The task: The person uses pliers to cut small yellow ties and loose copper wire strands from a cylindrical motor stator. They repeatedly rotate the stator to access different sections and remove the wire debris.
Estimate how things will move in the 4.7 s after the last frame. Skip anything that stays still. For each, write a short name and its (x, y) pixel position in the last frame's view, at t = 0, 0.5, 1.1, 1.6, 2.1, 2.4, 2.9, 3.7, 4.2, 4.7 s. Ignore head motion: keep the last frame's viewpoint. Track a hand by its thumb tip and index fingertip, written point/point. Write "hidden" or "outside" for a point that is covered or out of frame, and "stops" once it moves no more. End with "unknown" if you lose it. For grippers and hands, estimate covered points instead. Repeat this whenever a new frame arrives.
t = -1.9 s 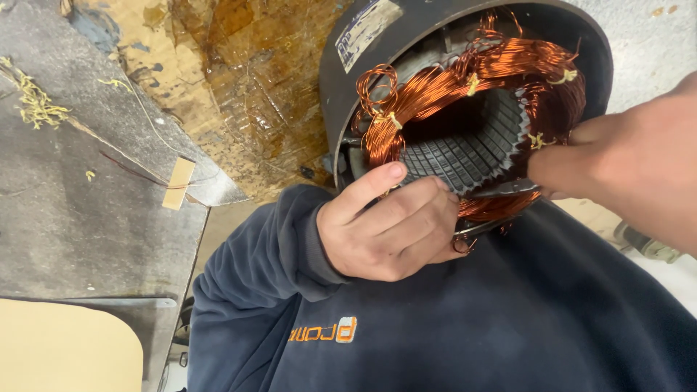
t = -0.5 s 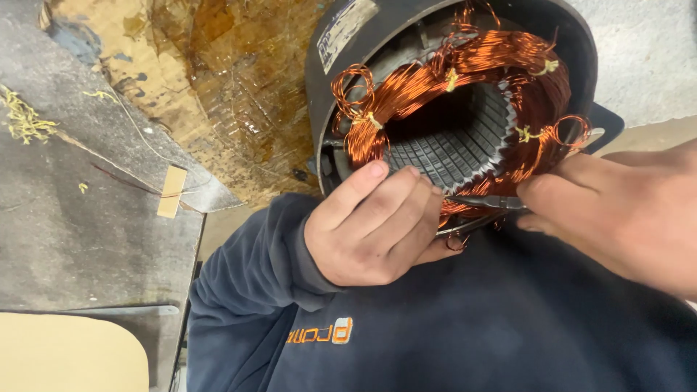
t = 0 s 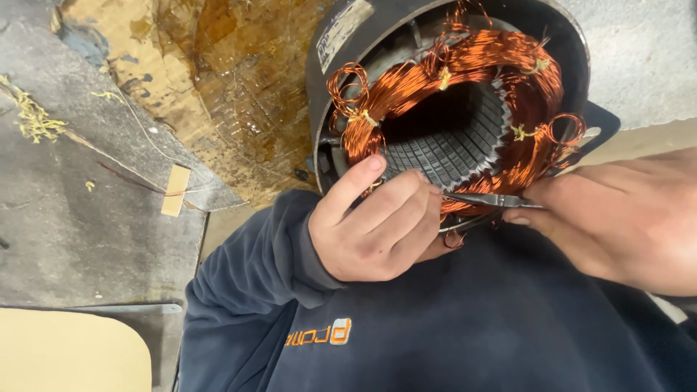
motor stator with copper windings: (449, 111) (454, 115) (465, 132) (460, 128) (461, 135) (465, 140) (456, 142) (478, 150) (468, 128) (448, 99)
needle-nose pliers: (510, 201) (506, 210) (513, 225) (515, 230) (481, 209) (468, 208) (474, 218) (553, 169) (594, 195) (583, 163)
small yellow tie: hidden hidden hidden hidden hidden hidden hidden hidden (545, 177) (540, 149)
left hand: (437, 226)/(424, 196) (443, 224)/(425, 197) (462, 233)/(450, 203) (463, 232)/(453, 203) (458, 227)/(455, 208) (465, 233)/(452, 212) (460, 230)/(454, 215) (478, 239)/(460, 230) (481, 229)/(479, 199) (458, 218)/(470, 188)
right hand: (518, 217)/(534, 190) (517, 223)/(540, 203) (527, 230)/(553, 212) (527, 245)/(552, 233) (528, 220)/(542, 219) (517, 230)/(518, 221) (522, 232)/(503, 190) (592, 208)/(596, 147) (579, 205)/(608, 177) (565, 172)/(587, 147)

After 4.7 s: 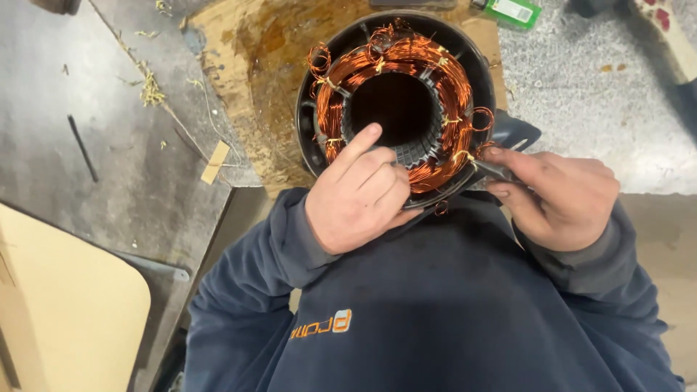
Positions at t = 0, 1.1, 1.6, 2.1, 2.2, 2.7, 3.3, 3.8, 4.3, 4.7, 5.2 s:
motor stator with copper windings: (395, 109) (403, 99) (403, 99) (444, 117) (425, 113) (433, 123) (416, 106) (415, 116) (424, 123) (426, 121) (422, 115)
needle-nose pliers: (499, 172) (451, 243) (553, 191) (591, 114) (588, 124) (577, 171) (564, 226) (479, 193) (490, 191) (496, 190) (485, 189)
left hand: (404, 207)/(403, 172) (409, 256)/(418, 235) (197, 131)/(192, 139) (298, 74)/(317, 71) (331, 61)/(348, 59) (320, 139)/(360, 68) (397, 207)/(412, 175) (412, 172)/(424, 161) stops
right hand: (490, 182)/(495, 156) (447, 240)/(442, 219) (530, 195)/(530, 160) (636, 115)/(621, 103) (645, 118)/(623, 98) outside/(686, 73) (560, 223)/(561, 191) (504, 193)/(497, 165) (523, 187)/(509, 163) (527, 189)/(514, 167) (496, 189)/(512, 175)

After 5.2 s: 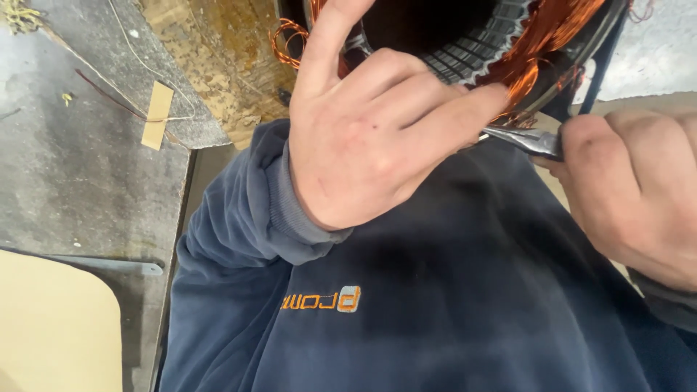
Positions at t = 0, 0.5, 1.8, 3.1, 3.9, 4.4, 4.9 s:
motor stator with copper windings: (457, 33) (441, 13) (419, 10) (416, 22) (415, 34) (410, 26) (422, 25)
needle-nose pliers: (541, 144) (518, 136) (510, 132) (500, 120) (500, 128) (505, 131) (655, 231)
left hand: (438, 128)/(465, 115) (443, 114)/(504, 107) (179, 99)/(180, 72) (417, 104)/(434, 90) (414, 119)/(440, 95) (421, 120)/(437, 95) (426, 126)/(439, 107)
right hand: (560, 143)/(588, 119) (523, 144)/(575, 118) (544, 129)/(543, 99) (550, 107)/(561, 74) (546, 117)/(559, 96) (535, 123)/(558, 109) (659, 227)/(661, 218)

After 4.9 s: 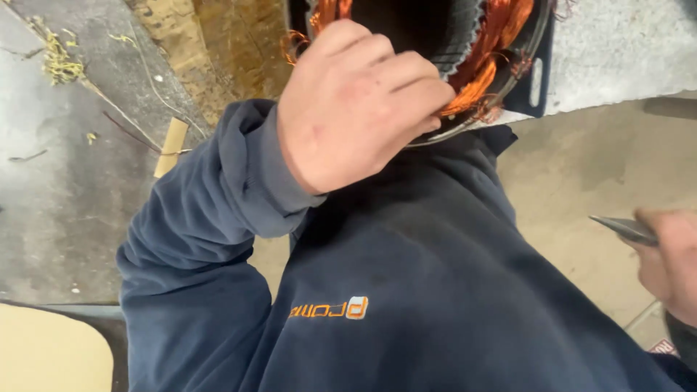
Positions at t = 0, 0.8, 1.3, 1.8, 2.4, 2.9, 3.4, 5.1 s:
motor stator with copper windings: (419, 35) (450, 57) (461, 79) (472, 79) (444, 75) (398, 55) (398, 55) (411, 105)
needle-nose pliers: (636, 231) (542, 141) (537, 132) (532, 123) (492, 223) (489, 224) (450, 200) (494, 129)
left hand: (428, 113)/(440, 92) (432, 117)/(451, 96) (430, 113)/(447, 96) (437, 112)/(458, 94) (438, 127)/(446, 100) (431, 242)/(459, 211) (194, 175)/(214, 140) (401, 129)/(408, 104)
right hand: (639, 228)/(640, 219) (584, 127)/(568, 105) unknown

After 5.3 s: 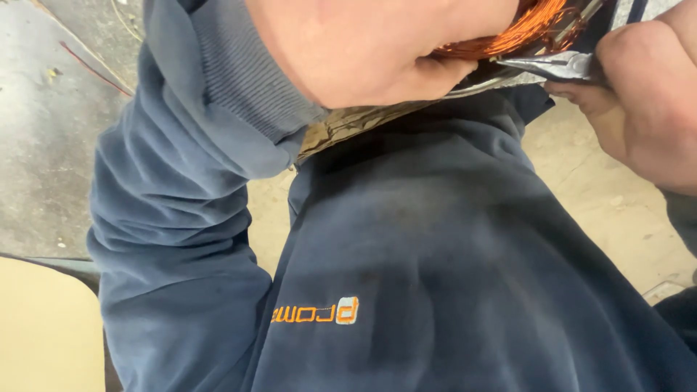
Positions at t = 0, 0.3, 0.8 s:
motor stator with copper windings: (479, 20) (484, 3) outside
needle-nose pliers: (571, 68) (546, 95) (540, 165)
left hand: (455, 60)/(477, 27) (464, 70)/(468, 43) (502, 195)/(576, 120)
right hand: (578, 91)/(608, 71) (583, 92)/(591, 77) (570, 166)/(565, 138)

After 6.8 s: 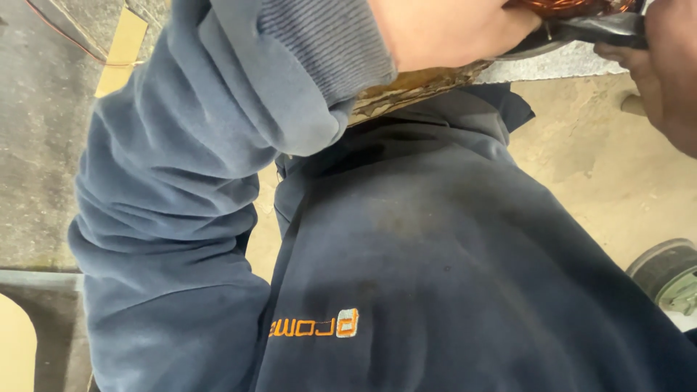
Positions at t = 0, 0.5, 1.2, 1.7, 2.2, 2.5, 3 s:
motor stator with copper windings: (534, 11) outside outside outside outside (489, 26) outside
needle-nose pliers: hidden (608, 138) (503, 155) (652, 96) (661, 73) (673, 9) (690, 42)
left hand: (540, 15)/(549, 9) (548, 22)/outside (284, 99)/(344, 56) outside outside (353, 83)/outside (493, 73)/(536, 15)

